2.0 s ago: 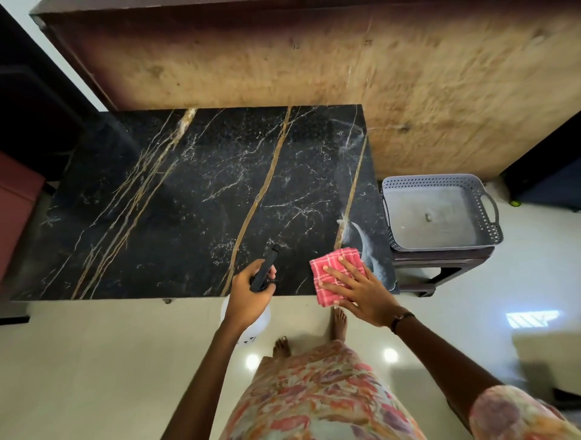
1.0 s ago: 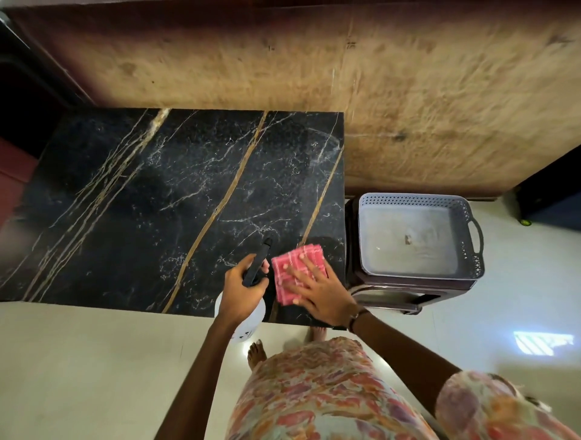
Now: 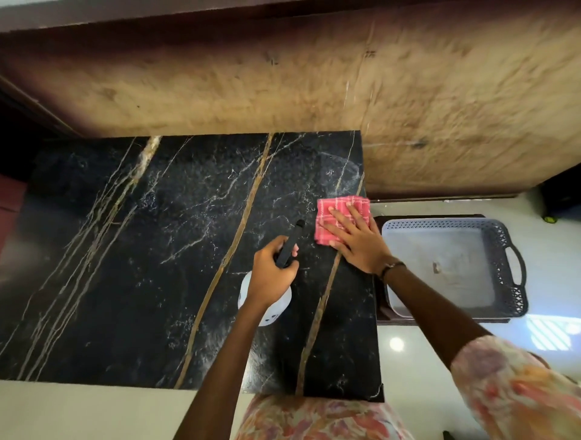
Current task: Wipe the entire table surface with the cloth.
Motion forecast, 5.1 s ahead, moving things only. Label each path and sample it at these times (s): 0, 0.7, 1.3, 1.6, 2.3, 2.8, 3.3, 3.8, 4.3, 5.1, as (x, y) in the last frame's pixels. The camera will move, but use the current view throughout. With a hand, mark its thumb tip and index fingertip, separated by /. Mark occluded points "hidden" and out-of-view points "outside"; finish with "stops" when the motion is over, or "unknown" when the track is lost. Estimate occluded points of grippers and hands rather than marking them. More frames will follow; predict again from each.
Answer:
white spray bottle with black trigger: (271, 283) (258, 228) (234, 221) (226, 224) (219, 250) (199, 254) (88, 281) outside outside outside
pink checked cloth: (342, 220) (322, 169) (322, 142) (279, 162) (302, 147) (300, 193) (188, 205) (61, 309) (190, 298) (82, 362)
left hand: (293, 262)/(297, 254) (279, 209)/(284, 199) (253, 203)/(257, 194) (246, 204)/(250, 196) (237, 225)/(237, 220) (216, 230)/(217, 224) (110, 260)/(110, 253) outside (23, 352)/(12, 346) (1, 397)/outside
right hand: (334, 242)/(326, 225) (308, 186)/(307, 173) (305, 155)/(308, 140) (270, 182)/(266, 169) (283, 161)/(286, 144) (291, 212)/(286, 196) (171, 225)/(177, 211) (51, 341)/(43, 329) (171, 319)/(181, 293) (86, 395)/(75, 380)

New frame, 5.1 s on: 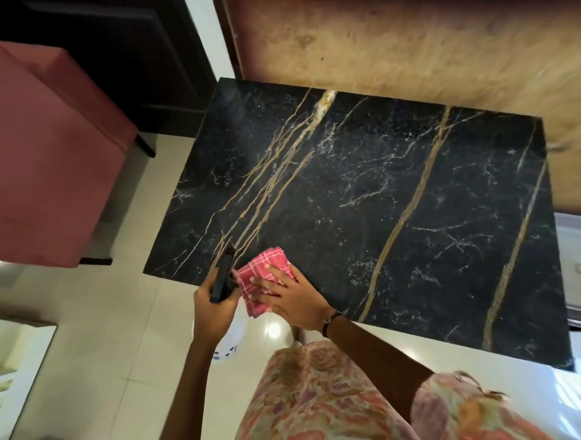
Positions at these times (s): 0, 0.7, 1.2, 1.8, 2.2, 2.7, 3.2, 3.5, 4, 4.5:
white spray bottle with black trigger: (221, 313) (260, 341) (169, 365) (76, 297) (92, 254) (113, 213) (124, 178) (125, 177) (125, 159) (195, 136)
pink checked cloth: (265, 280) (360, 309) (241, 283) (148, 268) (162, 226) (191, 141) (208, 98) (220, 80) (249, 82) (325, 93)
left hand: (240, 286)/(238, 275) (275, 312)/(279, 304) (182, 338)/(181, 329) (95, 281)/(88, 261) (105, 240)/(104, 230) (125, 200)/(123, 191) (136, 165)/(137, 158) (138, 165)/(138, 158) (138, 144)/(141, 139) (209, 120)/(211, 112)
right hand: (271, 310)/(258, 294) (370, 338)/(343, 313) (255, 304)/(222, 286) (143, 269)/(141, 254) (144, 242)/(151, 235) (173, 148)/(192, 147) (191, 101)/(207, 99) (208, 75)/(219, 72) (227, 73)/(246, 76) (308, 86)/(321, 87)

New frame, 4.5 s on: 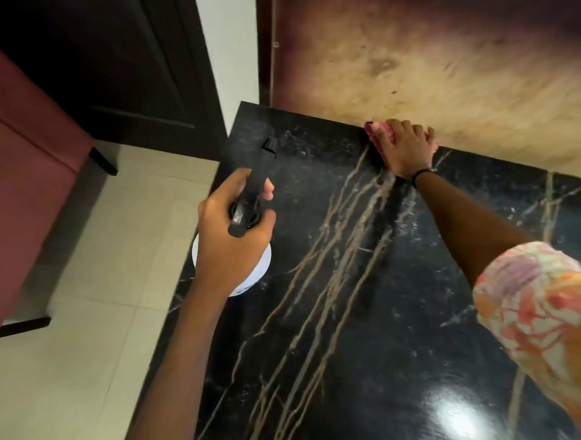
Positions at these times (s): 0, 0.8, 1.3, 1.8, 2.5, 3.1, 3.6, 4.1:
white spray bottle with black trigger: (237, 238) (523, 257) outside outside outside outside outside outside
pink checked cloth: (398, 140) (546, 174) outside outside outside outside outside outside
left hand: (265, 208)/(269, 194) (539, 234)/(563, 223) outside outside outside outside outside outside
right hand: (379, 129)/(387, 128) (532, 165)/(528, 161) (578, 179)/(576, 172) outside outside outside outside outside

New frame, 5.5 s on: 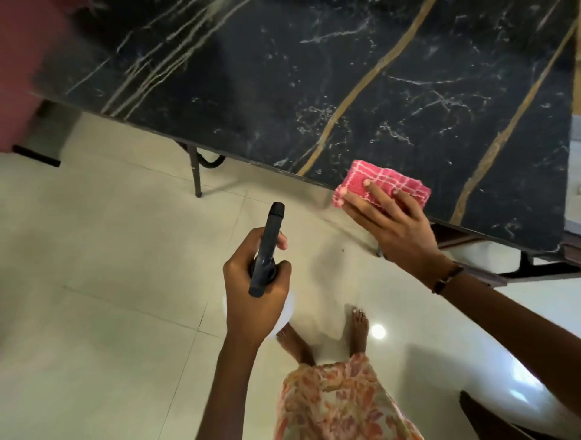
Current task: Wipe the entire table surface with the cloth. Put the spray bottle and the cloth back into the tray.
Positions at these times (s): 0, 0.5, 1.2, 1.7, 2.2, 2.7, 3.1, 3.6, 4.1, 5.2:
white spray bottle with black trigger: (261, 286) (164, 300) (162, 231) (195, 142) (131, 100) outside outside outside outside outside
pink checked cloth: (381, 189) (156, 114) (309, 171) (303, 181) (220, 135) (150, 82) (157, 86) (143, 83) stops
left hand: (281, 266)/(288, 249) (171, 279)/(172, 258) (169, 193)/(168, 171) (215, 88)/(210, 47) (123, 34)/(115, 10) outside outside outside outside outside
right hand: (381, 219)/(350, 195) (154, 150)/(114, 130) (292, 198)/(285, 167) (320, 216)/(284, 179) (221, 119)/(189, 101) (104, 80)/(112, 44) (91, 75)/(111, 29) outside outside outside

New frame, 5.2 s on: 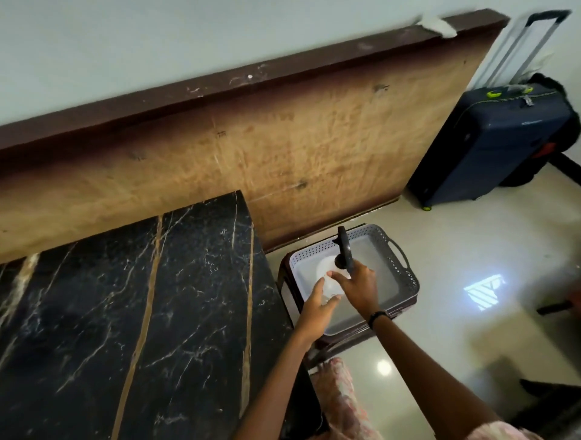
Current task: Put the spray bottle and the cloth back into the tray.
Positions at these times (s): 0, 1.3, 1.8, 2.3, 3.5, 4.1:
white spray bottle with black trigger: (333, 270) (329, 285) stops
pink checked cloth: outside outside outside outside (147, 383) (393, 270)
left hand: (341, 292)/(326, 274) (265, 290)/(260, 277) outside outside (117, 405)/(117, 386) (354, 295)/(343, 278)
right hand: (329, 272)/(338, 264) (286, 257)/(272, 251) (32, 438)/outside outside (138, 404)/(153, 374) (397, 275)/(403, 263)

